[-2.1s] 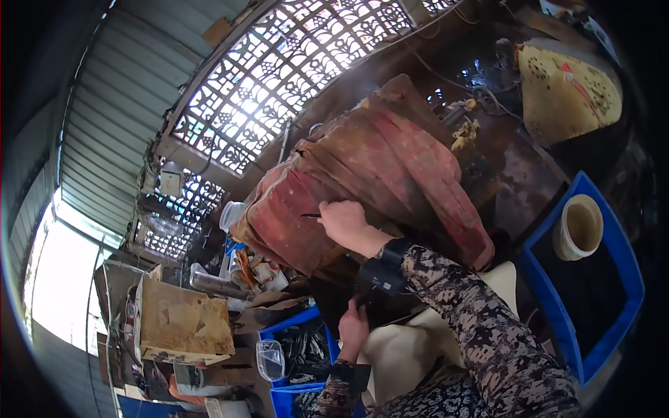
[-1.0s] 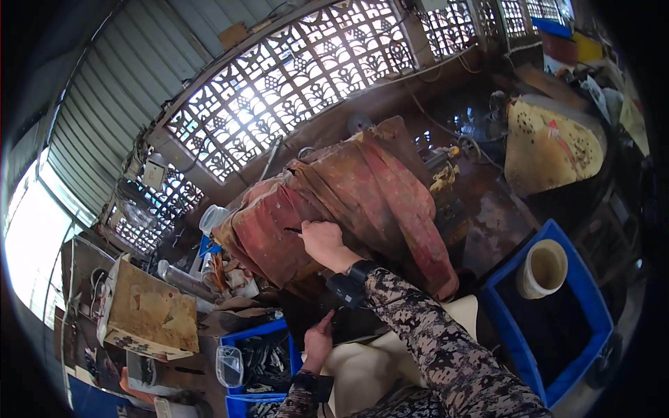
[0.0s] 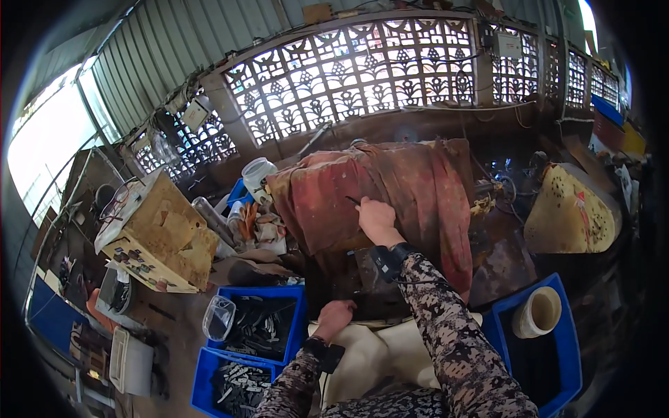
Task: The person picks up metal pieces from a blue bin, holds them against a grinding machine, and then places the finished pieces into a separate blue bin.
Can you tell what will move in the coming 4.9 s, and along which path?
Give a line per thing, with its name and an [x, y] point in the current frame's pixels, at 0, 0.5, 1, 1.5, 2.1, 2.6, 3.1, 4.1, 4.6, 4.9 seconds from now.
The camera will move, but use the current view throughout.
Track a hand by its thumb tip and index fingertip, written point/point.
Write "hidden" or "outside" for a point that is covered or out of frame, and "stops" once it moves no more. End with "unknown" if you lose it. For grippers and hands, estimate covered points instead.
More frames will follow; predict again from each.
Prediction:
hinged metal grinding jig with lever handle: [372, 265] [377, 278] [386, 303] [382, 304] [382, 304] [382, 304] [382, 304] [386, 300] [386, 299] [385, 292]
bunch of ground metal blades: [354, 202] [364, 214] [381, 345] [398, 300] [401, 294] [393, 277] [393, 279] [389, 353] [386, 353] [383, 353]
thin dark metal blade: hidden hidden [369, 283] [370, 283] [368, 280] [371, 290] [388, 275] hidden hidden hidden
thin dark metal blade: hidden hidden hidden hidden hidden hidden [369, 292] [377, 283] [383, 283] hidden
left hand: [350, 309]/[355, 307] [346, 304]/[350, 298] [345, 289]/[348, 283] [351, 291]/[351, 292] [349, 292]/[347, 293] [362, 300]/[364, 288] [361, 307]/[362, 284] [357, 289]/[367, 284] stops
right hand: [358, 208]/[368, 207] [363, 220]/[373, 221] [387, 348]/[384, 336] [391, 314]/[388, 312] [393, 291]/[390, 289] [386, 268]/[385, 271] [383, 282]/[383, 282] [384, 358]/[383, 345] [385, 357]/[384, 346] [392, 357]/[386, 343]

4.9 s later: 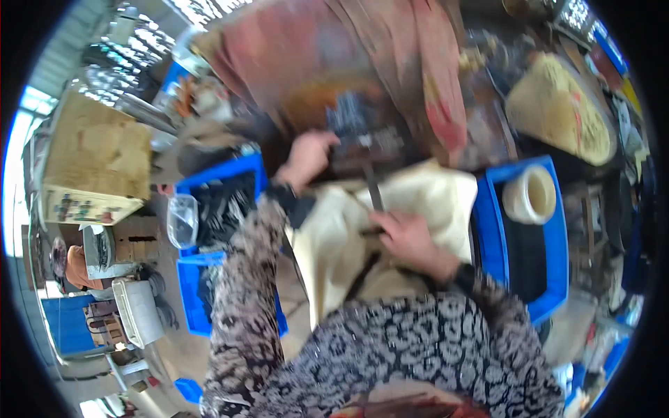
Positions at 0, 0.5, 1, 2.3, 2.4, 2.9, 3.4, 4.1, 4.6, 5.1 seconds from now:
hinged metal grinding jig with lever handle: [367, 153] [342, 128] [348, 120] [351, 115] stops
bunch of ground metal blades: [374, 231] [345, 88] [328, 49] [409, 128] [409, 129] [408, 129] [408, 130] [407, 130] [366, 30] [319, 35]
thin dark metal blade: [331, 137] [298, 142] [310, 145] [312, 146] stops
left hand: [328, 152]/[339, 145] [307, 165]/[303, 144] [308, 171]/[310, 153] [308, 169]/[312, 154] [309, 169]/[313, 154] [309, 169]/[313, 154] [310, 169]/[314, 154] [309, 170]/[314, 155] [309, 172]/[314, 158] [312, 170]/[318, 161]
right hand: [385, 236]/[376, 218] [338, 96]/[345, 85] [324, 58]/[332, 51] [412, 138]/[415, 138] stops

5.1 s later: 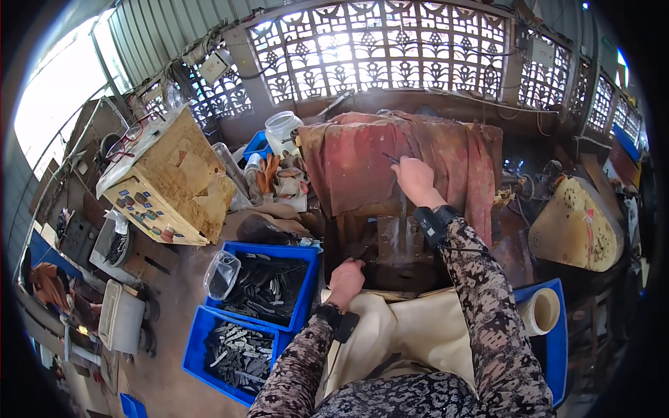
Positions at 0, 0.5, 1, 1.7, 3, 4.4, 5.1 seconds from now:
hinged metal grinding jig with lever handle: [400, 231] [399, 239] [400, 234] [400, 236] [400, 259] [409, 280] [409, 273]
bunch of ground metal blades: [393, 160] [389, 169] [389, 161] [387, 162] hidden [425, 258] [410, 327]
thin dark metal blade: [365, 254] [365, 261] [367, 257] [364, 257] [357, 229] [392, 266] [393, 257]
left hand: [356, 272]/[363, 266] [356, 276]/[361, 270] [356, 270]/[362, 268] [356, 272]/[361, 270] [354, 254]/[360, 242] [385, 281]/[394, 270] [375, 260]/[388, 256]
right hand: [393, 167]/[403, 167] [393, 176]/[399, 179] [391, 172]/[400, 173] [392, 172]/[399, 175] [404, 252]/[412, 243] [418, 256]/[415, 252] [402, 335]/[407, 320]

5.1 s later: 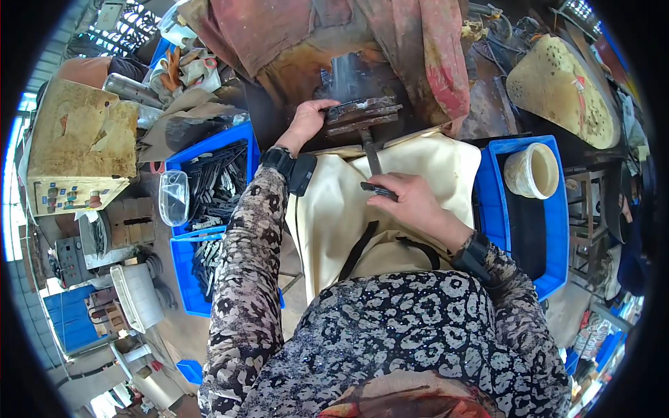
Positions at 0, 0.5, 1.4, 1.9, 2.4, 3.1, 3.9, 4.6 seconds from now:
hinged metal grinding jig with lever handle: [363, 120] [361, 119] [344, 78] [348, 73] [352, 66] stops
bunch of ground metal blades: [379, 191] [376, 192] [318, 4] outside [397, 76] [408, 84] [406, 83] [400, 87]
flat dark metal blade blanks: hidden hidden hidden hidden hidden hidden [204, 263] [237, 271]
left hand: [322, 114]/[337, 105] [321, 113]/[338, 102] [307, 126]/[301, 111] [311, 124]/[307, 115] [308, 126]/[308, 118] [222, 286]/[217, 281] [212, 263]/[210, 263] [232, 280]/[232, 275]
right hand: [372, 203]/[373, 183] [371, 201]/[371, 186] [314, 15]/[325, 6] [317, 0]/outside [395, 87]/[400, 91] [409, 95]/[411, 95] [407, 94]/[410, 95] [403, 98]/[405, 95]

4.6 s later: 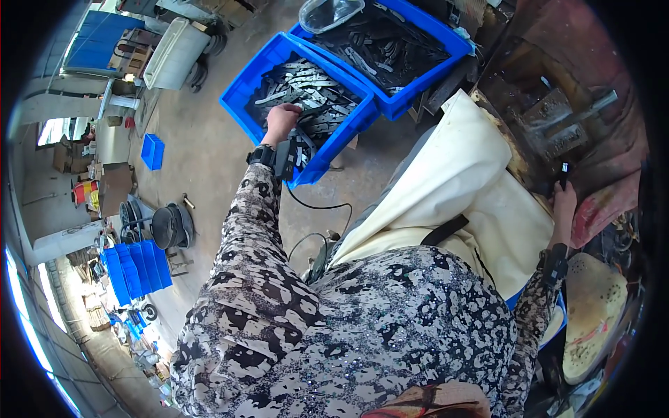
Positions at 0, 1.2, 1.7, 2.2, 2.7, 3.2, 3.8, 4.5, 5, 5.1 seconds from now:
hinged metal grinding jig with lever handle: [562, 122] [555, 141] [554, 146] stops
bunch of ground metal blades: [563, 176] [618, 119] [616, 107] [615, 104] stops
flat dark metal blade blanks: [309, 112] [525, 121] [520, 124] [519, 119] [518, 119] [518, 120] [517, 123] hidden hidden hidden
left hand: [297, 114]/[301, 110] [500, 124]/[516, 127] [496, 129]/[513, 130] [494, 126]/[510, 126] [495, 127]/[505, 129] [496, 131]/[503, 131] [496, 135]/[502, 133] [495, 136]/[497, 134] stops
right hand: [558, 182]/[558, 182] [614, 116]/[620, 121] [612, 114]/[614, 122] stops

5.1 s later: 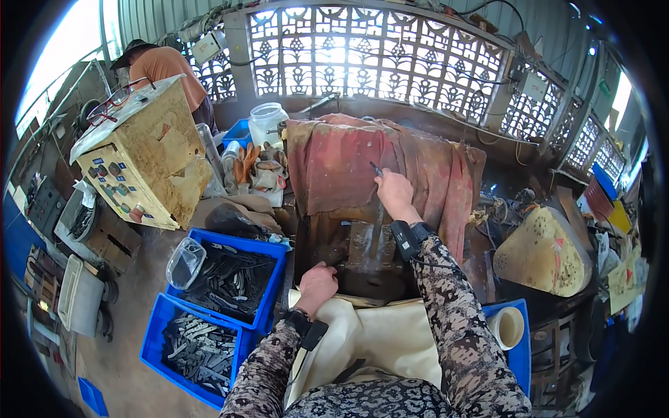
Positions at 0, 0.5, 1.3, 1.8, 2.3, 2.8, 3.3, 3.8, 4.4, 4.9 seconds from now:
hinged metal grinding jig with lever handle: [373, 239] [372, 238] [376, 247] [387, 267] [386, 278] [386, 278] [386, 278] [381, 272] [380, 273] [404, 280]
bunch of ground metal blades: [376, 170] [376, 170] [379, 178] [373, 304] [381, 300] [389, 265] [400, 269] [377, 322] [368, 327] hidden
thin dark metal blade: hidden hidden hidden [360, 253] [350, 256] [380, 263] hidden hidden hidden hidden
flat dark metal blade blanks: hidden hidden [334, 256] [343, 234] [336, 255] [365, 254] [359, 250] [352, 256] [360, 262] hidden
left hand: [333, 277]/[334, 274] [333, 278]/[333, 276] [327, 276]/[332, 265] [335, 253]/[343, 243] [329, 266]/[325, 266] [366, 272]/[361, 273] [347, 270]/[356, 259] [339, 259]/[349, 254] [341, 263]/[356, 260] [315, 241]/[322, 234]
right hand: [378, 179]/[384, 180] [376, 179]/[384, 180] [378, 187]/[385, 188] [378, 307]/[379, 298] [374, 309]/[375, 303] [384, 261]/[383, 254] [398, 271]/[393, 266] [369, 330]/[370, 316] [368, 332]/[368, 319] [354, 296]/[364, 285]

